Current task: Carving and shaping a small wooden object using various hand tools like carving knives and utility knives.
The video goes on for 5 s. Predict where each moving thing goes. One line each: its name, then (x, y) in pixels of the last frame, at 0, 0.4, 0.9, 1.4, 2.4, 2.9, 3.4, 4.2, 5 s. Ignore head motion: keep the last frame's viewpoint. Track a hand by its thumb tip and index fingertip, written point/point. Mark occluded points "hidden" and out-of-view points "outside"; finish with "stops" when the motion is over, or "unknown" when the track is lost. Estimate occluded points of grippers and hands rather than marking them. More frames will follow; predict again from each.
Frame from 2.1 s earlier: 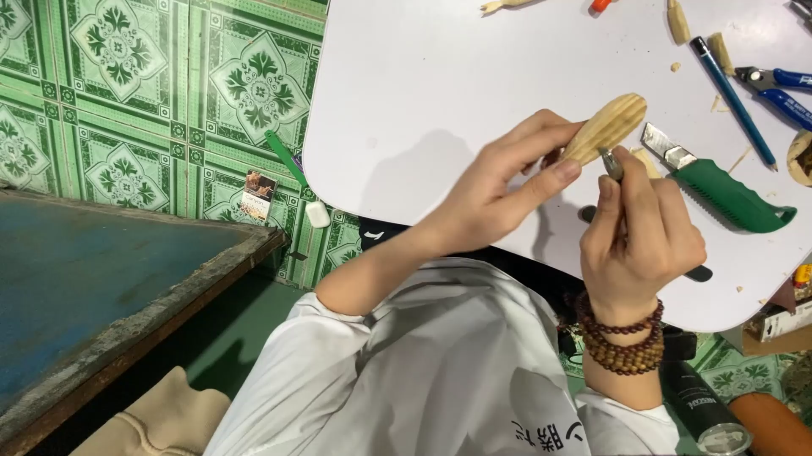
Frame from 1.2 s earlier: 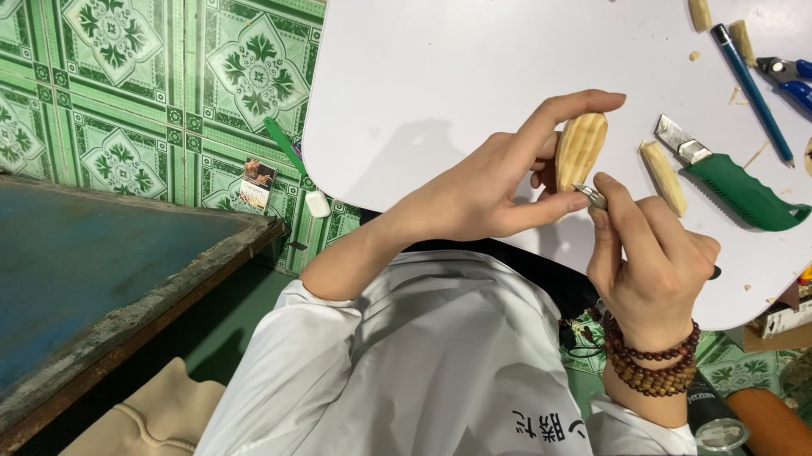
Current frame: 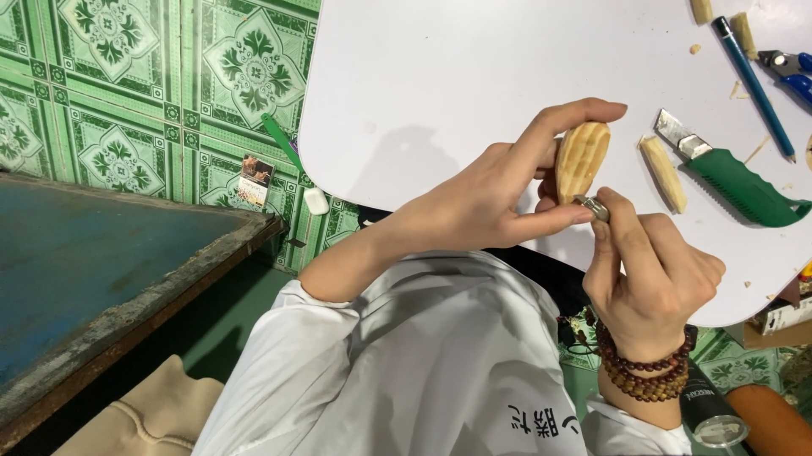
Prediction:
carved wooden fish: (580, 163) (582, 166) (583, 165) (580, 162) (587, 165) (585, 166) (589, 168) (591, 169) (595, 168)
left hand: (591, 214)/(616, 115) (592, 211)/(617, 120) (596, 205)/(621, 127) (601, 218)/(625, 105) (605, 222)/(632, 119) (607, 223)/(632, 115) (608, 222)/(641, 115) (615, 211)/(635, 133) (613, 213)/(640, 125)

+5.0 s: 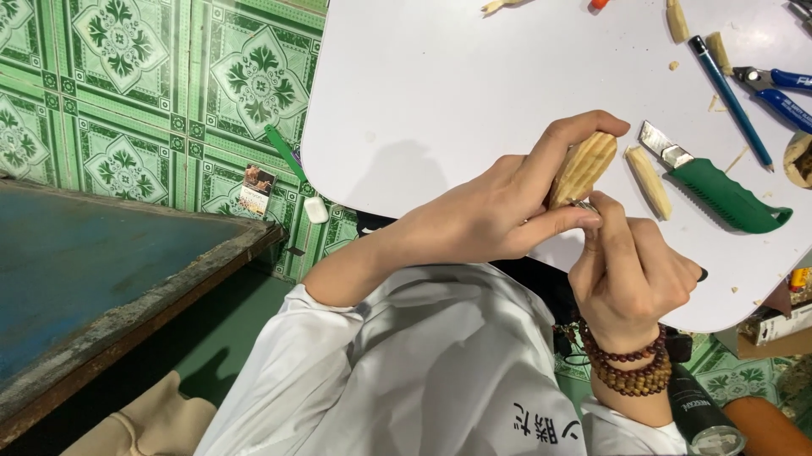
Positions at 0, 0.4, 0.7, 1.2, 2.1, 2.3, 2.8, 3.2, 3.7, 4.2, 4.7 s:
carved wooden fish: (581, 171) (577, 172) (576, 177) (567, 171) (569, 181) (573, 181) (569, 180) (566, 181) (569, 186) (566, 178) (568, 179)
small carving knife with metal collar: (590, 208) (588, 203) (615, 198) (586, 207) (584, 210) (588, 211) (586, 214) (580, 212) (600, 201) (577, 218) (579, 214)
left hand: (598, 212)/(621, 130) (593, 207)/(615, 135) (601, 222)/(620, 135) (576, 214)/(608, 123) (582, 213)/(607, 142) (588, 215)/(613, 145) (581, 223)/(614, 140) (583, 218)/(606, 143) (589, 235)/(613, 151) (570, 224)/(608, 137) (581, 222)/(605, 141)
right hand: (596, 215)/(598, 196) (595, 213)/(603, 193) (617, 203)/(625, 185) (591, 214)/(591, 189) (593, 210)/(597, 194) (603, 206)/(603, 193) (596, 219)/(595, 202) (590, 214)/(594, 196) (614, 210)/(608, 191) (586, 224)/(590, 204) (589, 210)/(593, 199)

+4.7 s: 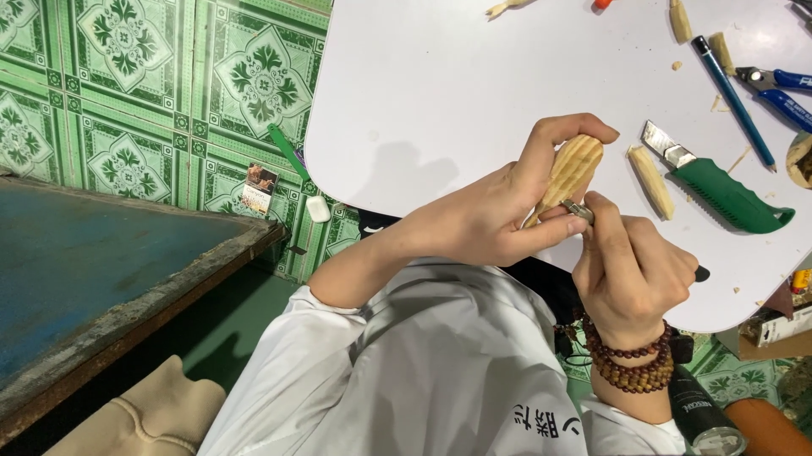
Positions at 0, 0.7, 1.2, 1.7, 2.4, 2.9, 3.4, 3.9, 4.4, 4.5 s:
carved wooden fish: (570, 176) (577, 181) (573, 175) (579, 174) (575, 169) (598, 165) (617, 166) (624, 151) stops
small carving knife with metal collar: (581, 212) (612, 204) (587, 213) (593, 204) (609, 205) (591, 215) (597, 209) (606, 193) (602, 185) (600, 189)
left hand: (583, 219)/(607, 138) (609, 218)/(624, 150) (579, 212)/(612, 134) (592, 208)/(619, 139) (574, 229)/(612, 128) (591, 228)/(626, 107) (598, 216)/(634, 147) (601, 202)/(630, 140) (598, 191)/(632, 119) (598, 195)/(627, 112)
right hand: (591, 208)/(595, 197) (630, 209)/(624, 188) (591, 214)/(597, 197) (615, 205)/(606, 189) (616, 217)/(611, 192) (596, 226)/(605, 199) (621, 213)/(618, 191) (611, 197)/(624, 178) (615, 198)/(616, 173) (613, 202)/(612, 176)

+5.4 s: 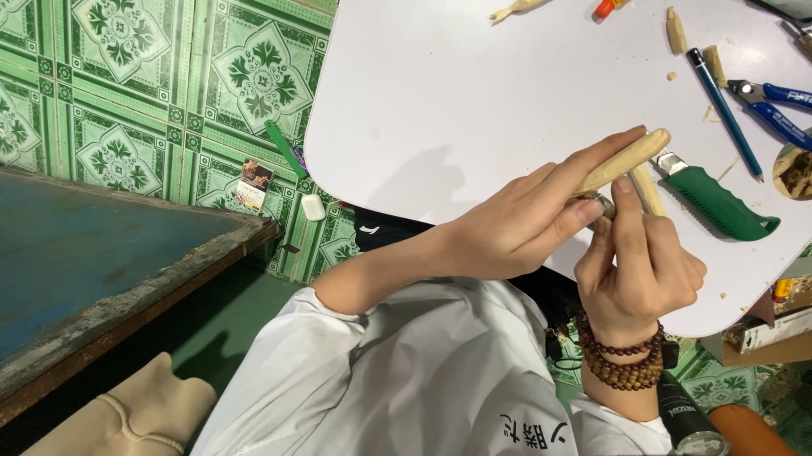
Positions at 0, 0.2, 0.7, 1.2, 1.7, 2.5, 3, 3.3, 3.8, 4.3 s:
carved wooden fish: (618, 165) (619, 167) (609, 154) (614, 154) (621, 160) (610, 151) (616, 154) (572, 175) (571, 178) (592, 189)
small carving knife with metal collar: (605, 205) (605, 204) (615, 178) (601, 186) (609, 198) (605, 183) (622, 182) (629, 187) (657, 216) (594, 218)
left hand: (598, 204)/(634, 130) (596, 203)/(634, 145) (596, 188)/(621, 124) (591, 191)/(625, 123) (601, 197)/(630, 127) (587, 178)/(619, 135) (590, 179)/(627, 137) (575, 187)/(591, 86) (566, 191)/(582, 185) (589, 228)/(623, 173)
right hand: (607, 216)/(625, 185) (607, 213)/(624, 186) (621, 187)/(633, 165) (608, 200)/(616, 172) (613, 209)/(622, 181) (616, 191)/(620, 170) (601, 187)/(595, 189) (583, 203)/(580, 201) (665, 226)/(639, 223) (609, 233)/(604, 221)

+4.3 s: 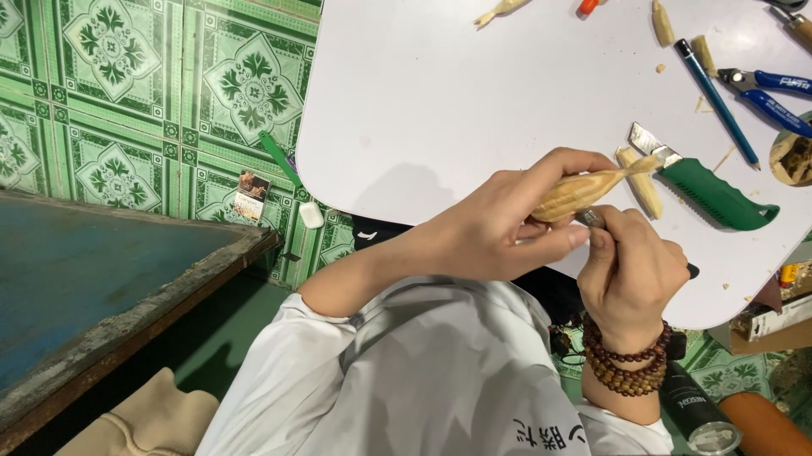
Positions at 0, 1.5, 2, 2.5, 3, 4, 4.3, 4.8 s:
carved wooden fish: (582, 193) (591, 183) (588, 187) (590, 187) (587, 182) (596, 174) stops
small carving knife with metal collar: (589, 218) (600, 207) (602, 205) (604, 206) (624, 207) (609, 202) (596, 203) (611, 194)
left hand: (581, 232)/(613, 175) (600, 220)/(615, 164) (602, 223)/(605, 178) (603, 223)/(607, 175) (605, 219)/(606, 182) (602, 218)/(608, 162) (592, 212)/(608, 161) (600, 212)/(610, 154)
right hand: (604, 233)/(600, 220) (607, 229)/(610, 199) (609, 226)/(612, 199) (613, 228)/(609, 203) (624, 223)/(625, 193) (613, 219)/(617, 186) (599, 215)/(607, 189) (618, 212)/(618, 181)

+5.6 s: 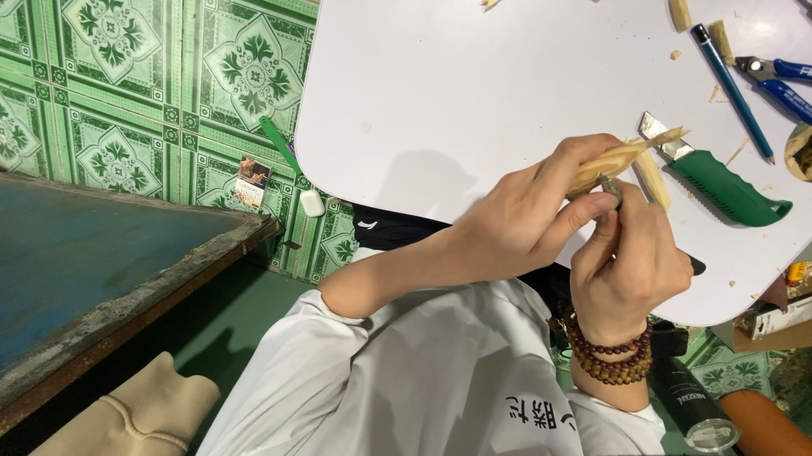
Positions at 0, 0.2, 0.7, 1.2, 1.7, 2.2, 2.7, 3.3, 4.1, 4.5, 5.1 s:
carved wooden fish: (609, 163) (602, 162) (600, 163) (603, 167) (610, 157) (615, 158) (617, 163) (610, 169) (604, 204) (594, 195) (575, 136)
small carving knife with metal collar: (612, 190) (617, 189) (605, 195) (621, 188) (605, 182) (595, 184) (620, 186) (623, 186) (649, 222) (652, 217) (643, 207)
left hand: (601, 199)/(615, 148) (606, 202)/(610, 153) (601, 202)/(610, 156) (608, 198)/(612, 159) (601, 188)/(615, 146) (597, 191)/(628, 144) (611, 191)/(620, 155) (611, 194)/(617, 155) (596, 189)/(643, 208) (588, 174)/(634, 180) (574, 165)/(587, 102)
right hand: (618, 209)/(621, 187) (622, 208)/(624, 182) (613, 206)/(613, 190) (623, 209)/(633, 179) (617, 202)/(614, 181) (606, 207)/(604, 188) (624, 201)/(632, 178) (625, 206)/(631, 184) (646, 232)/(644, 203) (649, 228)/(644, 198) (641, 213)/(638, 195)

